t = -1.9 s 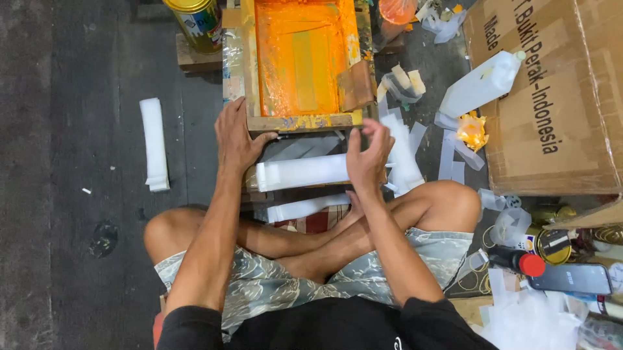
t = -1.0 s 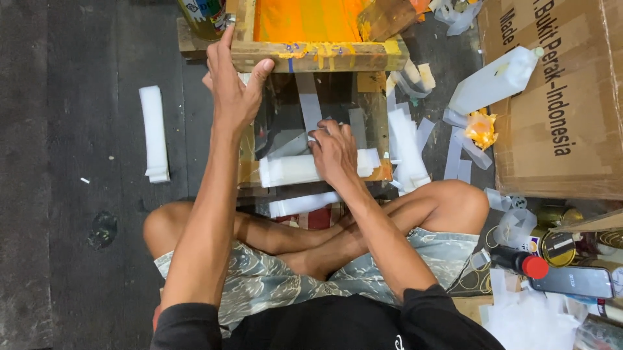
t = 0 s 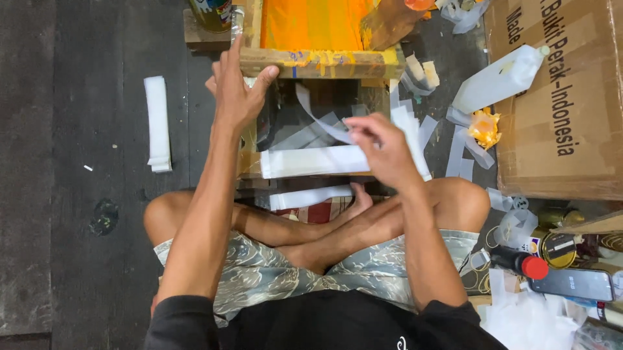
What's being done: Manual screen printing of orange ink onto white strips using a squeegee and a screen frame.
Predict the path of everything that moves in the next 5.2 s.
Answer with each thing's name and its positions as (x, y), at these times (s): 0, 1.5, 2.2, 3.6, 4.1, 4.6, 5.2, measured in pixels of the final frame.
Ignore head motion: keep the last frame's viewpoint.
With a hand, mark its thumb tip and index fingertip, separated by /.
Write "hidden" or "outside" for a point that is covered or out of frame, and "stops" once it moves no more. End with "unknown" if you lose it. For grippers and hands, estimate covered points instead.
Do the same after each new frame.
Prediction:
wooden screen frame with orange ink: (316, 21) (332, 89) stops
brown wooden squeegee: (389, 23) (369, 86) stops
translucent white strip: (321, 119) (150, 94) (162, 117) (167, 128) stops
left hand: (277, 67)/(242, 35) (161, 119)/(170, 131) (144, 142)/(147, 144) (425, 143)/(422, 114) (359, 146)/(360, 124) (312, 182)/(307, 153) (316, 174)/(312, 154)
right hand: (353, 138)/(346, 122) (164, 119)/(173, 109) (172, 131)/(179, 128) (409, 131)/(401, 113) (381, 139)/(382, 119) (348, 161)/(347, 150) (351, 164)/(349, 151)

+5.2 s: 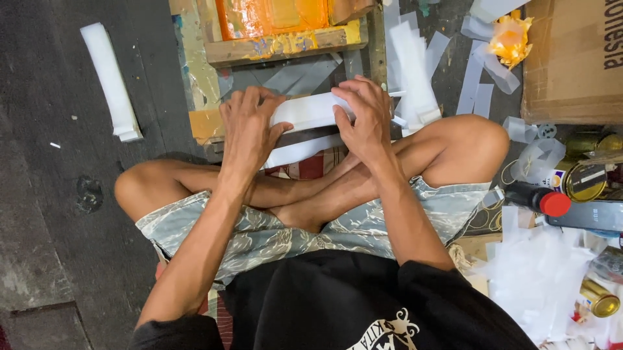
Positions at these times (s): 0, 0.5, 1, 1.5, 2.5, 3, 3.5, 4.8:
wooden screen frame with orange ink: (279, 16) (279, 16) (279, 16) (279, 16) outside outside outside outside
translucent white strip: (310, 111) (310, 115) (315, 38) (316, 29) outside outside outside hidden
left hand: (292, 126)/(283, 101) (286, 102)/(282, 111) (278, 78)/(282, 77) (231, 64)/(215, 44) outside outside outside (249, 11)/outside
right hand: (336, 107)/(332, 91) (335, 108)/(332, 92) (331, 79)/(348, 41) (317, 46)/(321, 23) (301, 46)/(295, 26) (302, 46)/(297, 24) (302, 46)/(297, 25) (360, 7)/outside

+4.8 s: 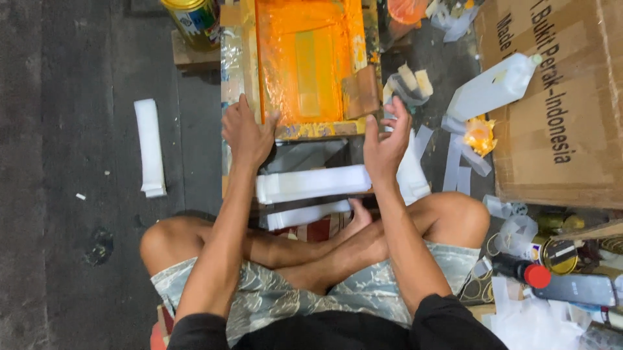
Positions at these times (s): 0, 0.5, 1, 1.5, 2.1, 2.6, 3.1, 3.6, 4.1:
brown wooden squeegee: (361, 92) (330, 55) (307, 53) (304, 116) (304, 57) (303, 64) (306, 108) (308, 68) (309, 59)
left hand: (282, 113)/(244, 95) (274, 71)/(247, 49) (292, 86)/(274, 45) (294, 124)/(286, 109) (284, 78)/(276, 38) (278, 64)/(284, 53) (281, 114)/(288, 98) (288, 88)/(279, 53) (284, 57)/(293, 46)
right hand: (367, 117)/(388, 100) (331, 60)/(332, 56) (317, 63)/(310, 44) (316, 120)/(314, 105) (322, 72)/(326, 30) (322, 69)/(314, 55) (320, 113)/(318, 98) (321, 83)/(327, 42) (326, 61)/(321, 50)

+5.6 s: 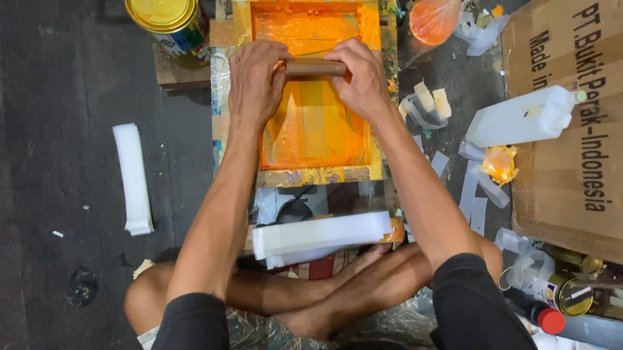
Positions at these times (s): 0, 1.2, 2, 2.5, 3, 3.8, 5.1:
brown wooden squeegee: (313, 69) (312, 112) (311, 92) (309, 148) (310, 93) (312, 115) (306, 64)
left hand: (285, 73)/(290, 61) (290, 128)/(283, 94) (282, 97)/(286, 84) (290, 159)/(284, 142) (286, 115)/(278, 74) (279, 120)/(287, 102) (282, 68)/(281, 57)
right hand: (335, 75)/(326, 60) (329, 123)/(336, 80) (330, 91)/(323, 79) (326, 158)/(327, 135) (331, 111)/(337, 65) (332, 118)/(324, 102) (322, 68)/(320, 48)

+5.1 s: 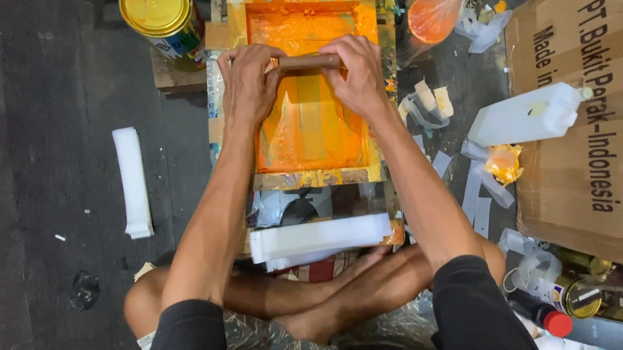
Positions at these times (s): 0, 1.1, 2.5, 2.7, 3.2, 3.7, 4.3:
brown wooden squeegee: (308, 63) (311, 146) stops
left hand: (283, 68)/(282, 57) (281, 150)/(284, 136) (284, 152)/(288, 142) (284, 152)/(287, 140) (283, 152)/(286, 143) (282, 153)/(287, 145) (281, 152)/(287, 138)
right hand: (324, 67)/(322, 47) (327, 152)/(327, 142) stops

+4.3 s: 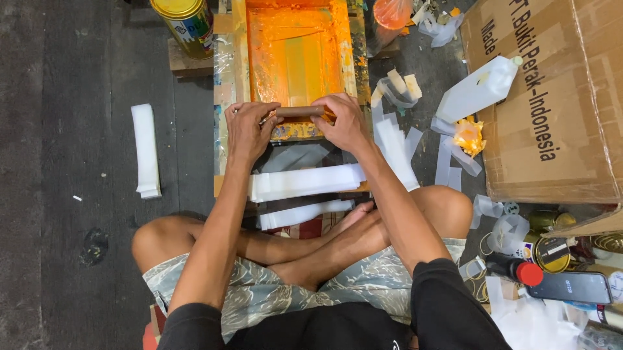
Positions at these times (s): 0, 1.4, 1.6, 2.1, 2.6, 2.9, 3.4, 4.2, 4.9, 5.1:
brown wooden squeegee: (298, 112) (301, 109) (301, 108) (303, 107) (303, 107) (303, 107) (303, 107) (303, 106) (302, 105) (314, 92)
right hand: (314, 116)/(311, 106) (312, 113)/(312, 104) (313, 113)/(313, 104) (315, 115)/(322, 109) (313, 116)/(323, 108) (315, 116)/(323, 106) (316, 117)/(323, 107) (313, 121)/(322, 104) (311, 116)/(321, 99) (320, 100)/(327, 92)

